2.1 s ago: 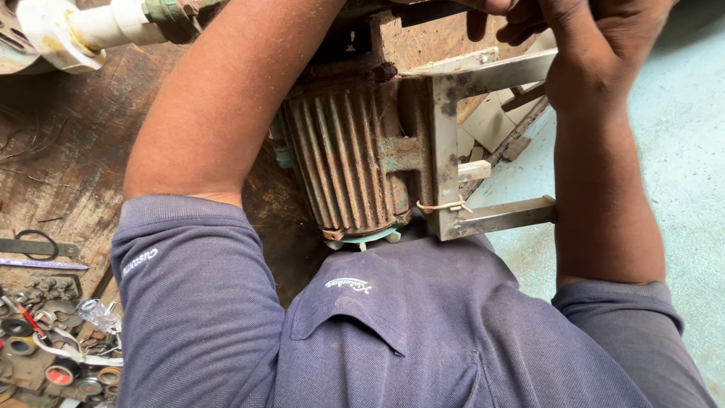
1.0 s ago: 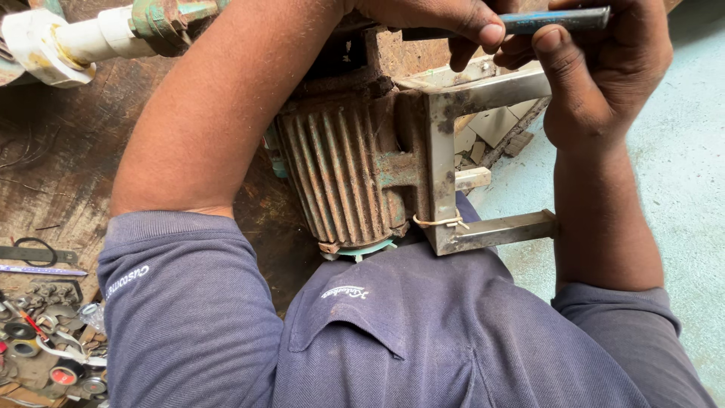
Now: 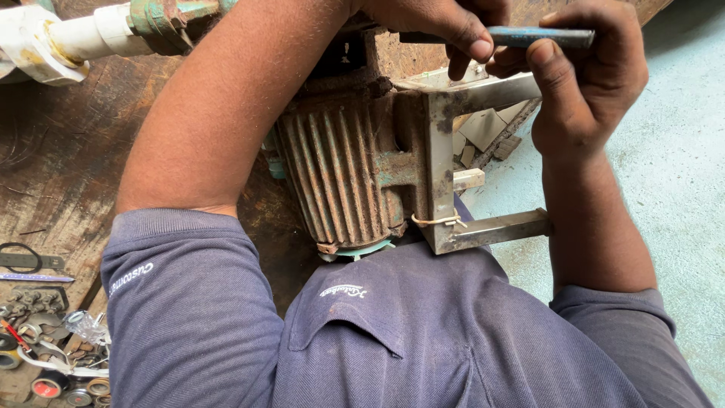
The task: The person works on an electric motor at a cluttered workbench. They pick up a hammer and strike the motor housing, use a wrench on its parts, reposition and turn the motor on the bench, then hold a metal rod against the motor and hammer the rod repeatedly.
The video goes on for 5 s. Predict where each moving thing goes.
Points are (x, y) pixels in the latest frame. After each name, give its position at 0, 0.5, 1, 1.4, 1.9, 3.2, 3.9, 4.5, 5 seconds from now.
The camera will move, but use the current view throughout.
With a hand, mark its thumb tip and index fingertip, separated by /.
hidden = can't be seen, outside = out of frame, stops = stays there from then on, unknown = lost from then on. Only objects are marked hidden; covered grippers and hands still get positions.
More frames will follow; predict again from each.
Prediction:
blue metal rod (chisel): (498, 36) (500, 44) (500, 42) (484, 31) (468, 28) (482, 21) (485, 22) (480, 30) (479, 28)
ball-peen hammer: hidden hidden hidden hidden hidden (661, 119) (637, 105) (617, 107) (679, 110)
left hand: (496, 57)/(496, 57) (493, 63)/(492, 60) (492, 61)/(487, 61) (459, 44)/(466, 47) (453, 43)/(461, 40) (461, 40)/(444, 48) (466, 43)/(448, 57) (458, 46)/(465, 50) (461, 41)/(465, 46)
right hand: (542, 43)/(558, 25) (540, 58)/(561, 38) (540, 55)/(558, 35) outside outside (662, 134)/(619, 134) (623, 148)/(588, 140) (602, 146)/(575, 140) (641, 145)/(604, 140)

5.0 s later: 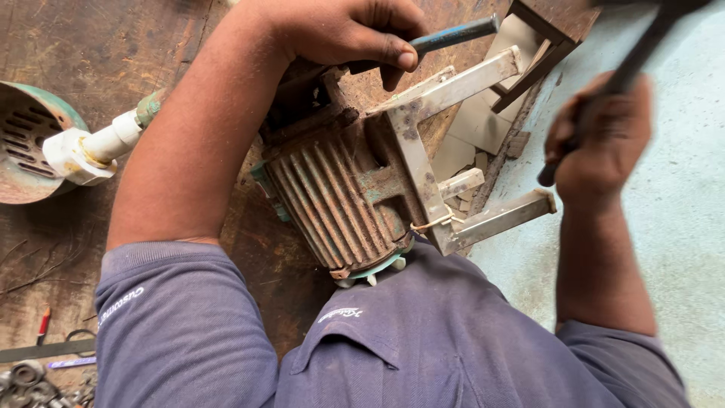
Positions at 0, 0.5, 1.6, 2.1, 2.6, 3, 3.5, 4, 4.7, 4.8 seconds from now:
blue metal rod (chisel): (425, 44) (421, 47) (422, 42) (428, 26) (432, 29) (432, 44) (433, 40) (430, 31) (442, 28) (443, 27)
ball-peen hammer: (637, 59) (660, 73) (630, 56) (696, 71) (633, 82) (606, 79) outside (689, 36) (683, 72) (665, 69)
left hand: (411, 60)/(419, 63) (407, 63)/(412, 68) (414, 63)/(414, 68) (417, 48)/(418, 55) (422, 56)/(425, 57) (422, 61)/(423, 67) (418, 59)/(416, 65) (417, 50)/(420, 54) (431, 51)/(435, 52) (433, 55)/(433, 56)
right hand: (611, 101)/(580, 107) (617, 98)/(586, 109) (645, 117)/(607, 123) (671, 129)/(625, 126) (620, 129)/(577, 136) (603, 127)/(571, 130) (708, 87)/(652, 100) (704, 87)/(645, 97) (655, 124)/(609, 126) (647, 120)/(599, 126)

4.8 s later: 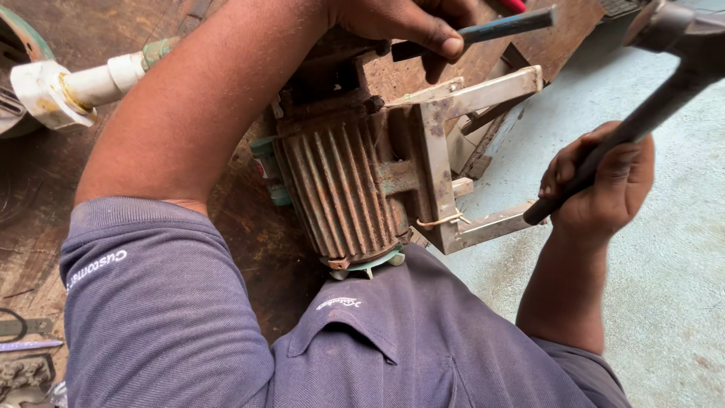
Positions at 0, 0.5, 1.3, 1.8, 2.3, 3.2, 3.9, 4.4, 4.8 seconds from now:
blue metal rod (chisel): (472, 34) (470, 43) (460, 33) (455, 34) (454, 34) (463, 39) (459, 34) (461, 32) (464, 30)
ball-peen hammer: (657, 108) (611, 104) (608, 77) (593, 83) (592, 86) (650, 89) (592, 90) (649, 88) (652, 88)
left hand: (460, 58)/(454, 61) (461, 63)/(453, 66) (445, 52)/(439, 55) (440, 53)/(431, 55) (441, 54)/(432, 56) (447, 55)/(431, 57) (446, 54)/(436, 53) (448, 50)/(433, 53) (451, 50)/(439, 52)
right hand: (638, 149)/(591, 150) (600, 142)/(561, 145) (673, 118)/(624, 122) (655, 116)/(605, 126) (706, 126)/(658, 128) (637, 130)/(590, 130) (628, 116)/(589, 137) (653, 130)/(601, 133) (633, 128)/(587, 129)

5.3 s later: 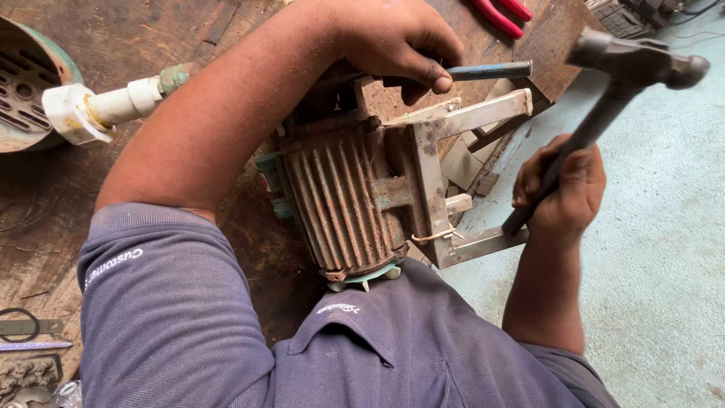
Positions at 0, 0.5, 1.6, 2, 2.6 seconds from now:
ball-peen hammer: (598, 119) (611, 134) (569, 115) (640, 125) (662, 119)
left hand: (448, 86)/(436, 87) (439, 82)/(424, 83) stops
right hand: (590, 159)/(551, 161) (617, 165)/(576, 163) (610, 142)/(567, 154) (615, 148)/(569, 155) (646, 155)/(595, 159)

